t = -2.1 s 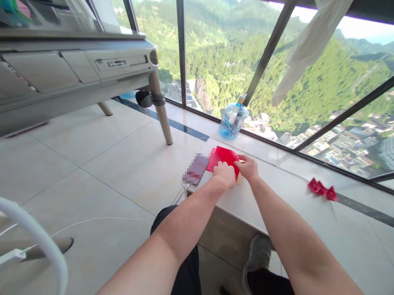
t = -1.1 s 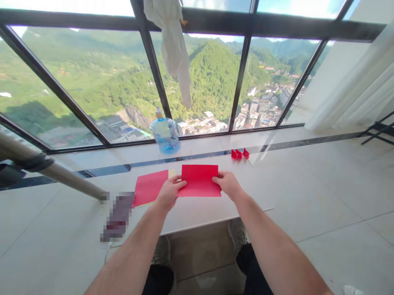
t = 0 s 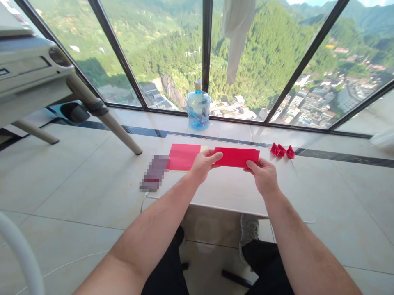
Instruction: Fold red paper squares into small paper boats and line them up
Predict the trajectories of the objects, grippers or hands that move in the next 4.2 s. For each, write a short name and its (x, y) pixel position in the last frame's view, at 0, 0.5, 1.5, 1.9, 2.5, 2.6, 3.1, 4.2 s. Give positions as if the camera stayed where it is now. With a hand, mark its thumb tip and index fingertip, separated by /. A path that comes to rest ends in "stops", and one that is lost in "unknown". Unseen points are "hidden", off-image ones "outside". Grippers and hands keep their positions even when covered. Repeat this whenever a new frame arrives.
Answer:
red paper square: (236, 157) (234, 159) (234, 159) (234, 159) (232, 176) (237, 183) (238, 176) (235, 179)
left hand: (222, 151)/(220, 153) (221, 153)/(217, 154) (220, 152)/(216, 154) (220, 152)/(216, 154) (225, 163)/(223, 163) (230, 167)/(228, 167) (235, 159)/(229, 161) (231, 155)/(227, 159)
right hand: (246, 161)/(247, 160) (244, 163)/(245, 160) (243, 163)/(244, 160) (243, 163)/(244, 160) (239, 163)/(239, 157) (234, 168)/(234, 167) (238, 161)/(241, 166) (238, 159)/(242, 165)

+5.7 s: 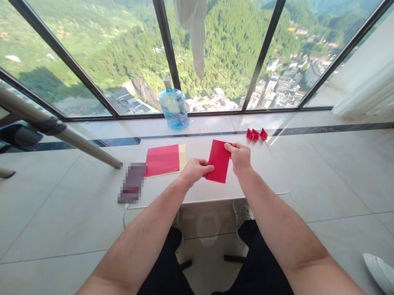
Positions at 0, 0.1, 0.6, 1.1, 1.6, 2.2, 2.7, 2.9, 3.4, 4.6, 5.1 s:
red paper square: (218, 161) (218, 161) (228, 153) (216, 155) (210, 167) (212, 171) (205, 170) (202, 168) (206, 172) (212, 172) (211, 172)
left hand: (217, 167)/(211, 169) (216, 167)/(210, 169) (211, 170)/(208, 169) (206, 158)/(206, 160) (200, 163)/(203, 165) (206, 165)/(209, 169) (196, 164)/(199, 167) (193, 163)/(195, 165) (205, 162)/(205, 167) (201, 167)/(205, 166) (204, 171)/(211, 168)
right hand: (224, 143)/(229, 149) (225, 144)/(230, 149) (238, 139)/(241, 142) (226, 145)/(230, 148) (214, 159)/(212, 151) (212, 164)/(213, 170) (219, 160)/(220, 165) (223, 153)/(223, 156) (214, 162)/(215, 166) (219, 163)/(219, 165) (217, 165)/(217, 165)

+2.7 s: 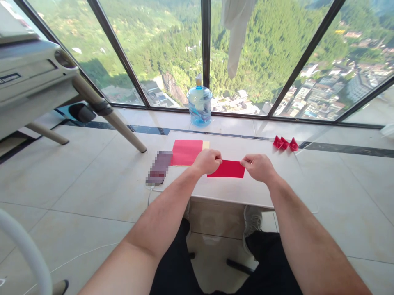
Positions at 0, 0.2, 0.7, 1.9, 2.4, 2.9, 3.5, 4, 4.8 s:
red paper square: (227, 169) (224, 166) (228, 171) (232, 172) stops
left hand: (219, 161)/(221, 165) (216, 160)/(218, 163) (229, 162)/(228, 166) (223, 165)/(226, 165) (225, 170)/(231, 168) (225, 170)/(232, 169) stops
right hand: (242, 162)/(242, 166) (248, 156)/(247, 159) (237, 163)/(238, 167) (240, 164)/(240, 167) (238, 166)/(238, 166) (237, 169)/(234, 172) (238, 173)/(231, 171) (238, 174)/(231, 172) (238, 176)/(231, 174)

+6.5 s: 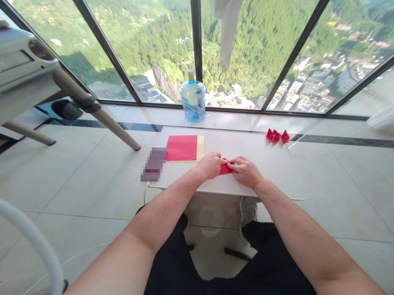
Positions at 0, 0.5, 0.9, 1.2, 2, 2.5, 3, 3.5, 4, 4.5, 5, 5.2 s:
left hand: (221, 164)/(228, 163) (224, 167)/(226, 166) (225, 168)/(227, 169) (225, 168)/(229, 167) (225, 169)/(230, 166) (225, 169)/(230, 166) (225, 169)/(229, 167) (225, 169)/(229, 167) (226, 169)/(229, 168) (230, 170)/(229, 168) (230, 169)/(227, 170) (228, 169)/(226, 172)
right hand: (233, 167)/(226, 168) (233, 168)/(226, 168) (234, 169)/(226, 169) (234, 169)/(226, 168) (233, 169)/(226, 168) (233, 169)/(227, 170) (233, 169)/(227, 169) (233, 170)/(226, 169) (232, 170)/(226, 170) (234, 169)/(231, 172) (235, 167)/(232, 167) (239, 168)/(236, 169)

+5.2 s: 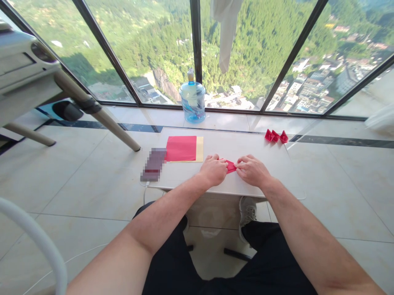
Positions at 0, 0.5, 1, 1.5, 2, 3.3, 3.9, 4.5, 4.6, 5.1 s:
red paper square: (230, 167) (230, 167) (229, 167) (227, 166) (227, 172) (227, 176) (231, 174) (229, 173) stops
left hand: (227, 169)/(225, 172) (226, 169)/(226, 170) (225, 169)/(225, 170) (224, 170)/(225, 168) (222, 168)/(226, 167) (218, 182)/(220, 183) (225, 184)/(230, 186) (225, 188)/(233, 184) stops
right hand: (238, 168)/(235, 169) (244, 168)/(242, 171) (238, 167)/(235, 168) (234, 167)/(231, 167) (234, 165)/(228, 161) (238, 182)/(233, 183) (245, 177)/(239, 178) (239, 171)/(240, 172) (238, 169)/(238, 171) (237, 169)/(237, 170)

